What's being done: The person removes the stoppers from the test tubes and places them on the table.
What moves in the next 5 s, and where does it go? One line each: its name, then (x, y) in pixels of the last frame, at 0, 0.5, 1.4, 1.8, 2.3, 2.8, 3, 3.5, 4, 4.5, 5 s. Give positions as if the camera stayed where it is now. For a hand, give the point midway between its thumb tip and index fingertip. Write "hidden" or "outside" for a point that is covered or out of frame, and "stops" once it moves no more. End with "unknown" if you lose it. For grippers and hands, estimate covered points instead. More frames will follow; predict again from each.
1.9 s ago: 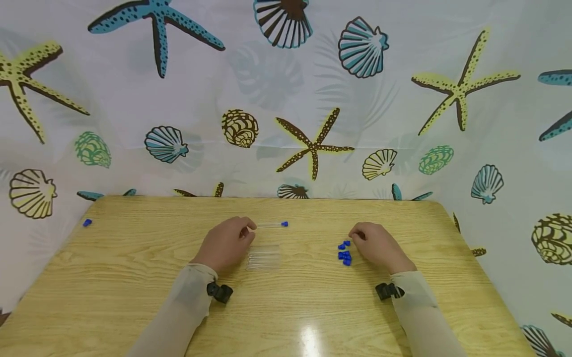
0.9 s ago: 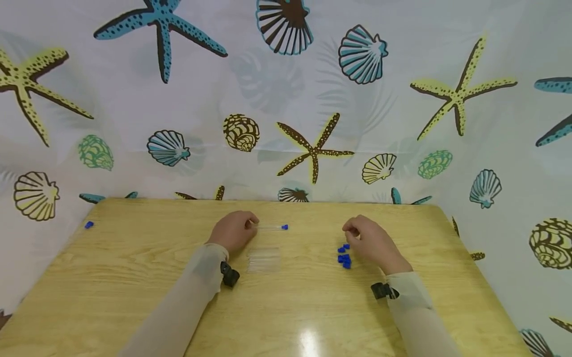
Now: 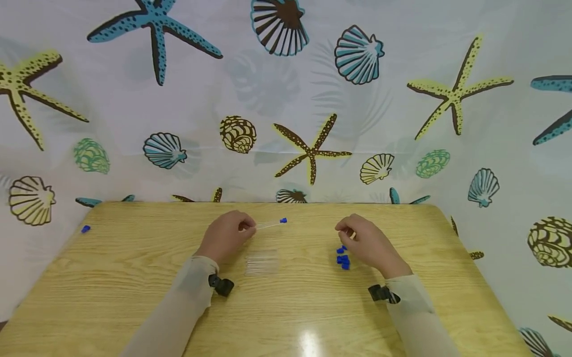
clear test tube: (267, 225) (283, 229) (298, 240) stops
blue stopper: (283, 220) (304, 228) (323, 241) (322, 239) (321, 238) (322, 239) (324, 241) (321, 242) (324, 239) (320, 241) (324, 237)
left hand: (245, 224) (254, 227) (265, 237) (269, 234) stops
right hand: (316, 227) (298, 228) (303, 239) (302, 236) (301, 236) (303, 235) (304, 237) (301, 239) (304, 239) (300, 238) (303, 235)

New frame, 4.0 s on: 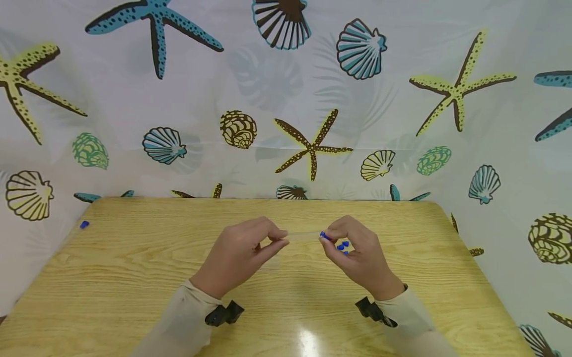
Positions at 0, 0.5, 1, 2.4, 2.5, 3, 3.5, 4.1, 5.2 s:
clear test tube: (299, 235) (296, 234) (300, 234) (269, 234) (267, 235) (264, 239) stops
blue stopper: (324, 235) (321, 237) (325, 233) (337, 224) (340, 225) (347, 227) (345, 241) stops
left hand: (272, 236) (269, 230) (272, 232) (248, 229) (246, 229) (244, 233) (243, 238) stops
right hand: (305, 235) (301, 234) (304, 231) (314, 221) (316, 221) (324, 225) (326, 236) (328, 239) (329, 240)

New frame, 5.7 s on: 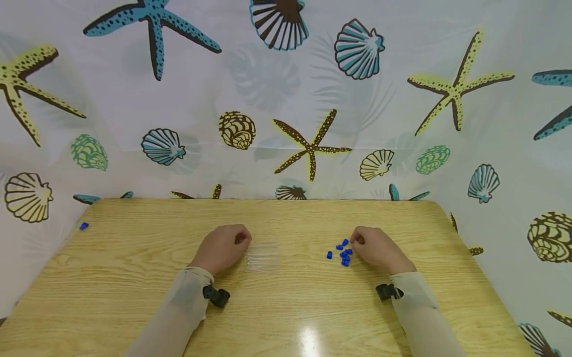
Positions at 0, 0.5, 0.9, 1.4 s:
blue stopper: (330, 255) (324, 253) (319, 251) (313, 245)
left hand: (240, 234) (227, 207) (197, 201) (207, 210)
right hand: (331, 237) (334, 223) (331, 225) (294, 239)

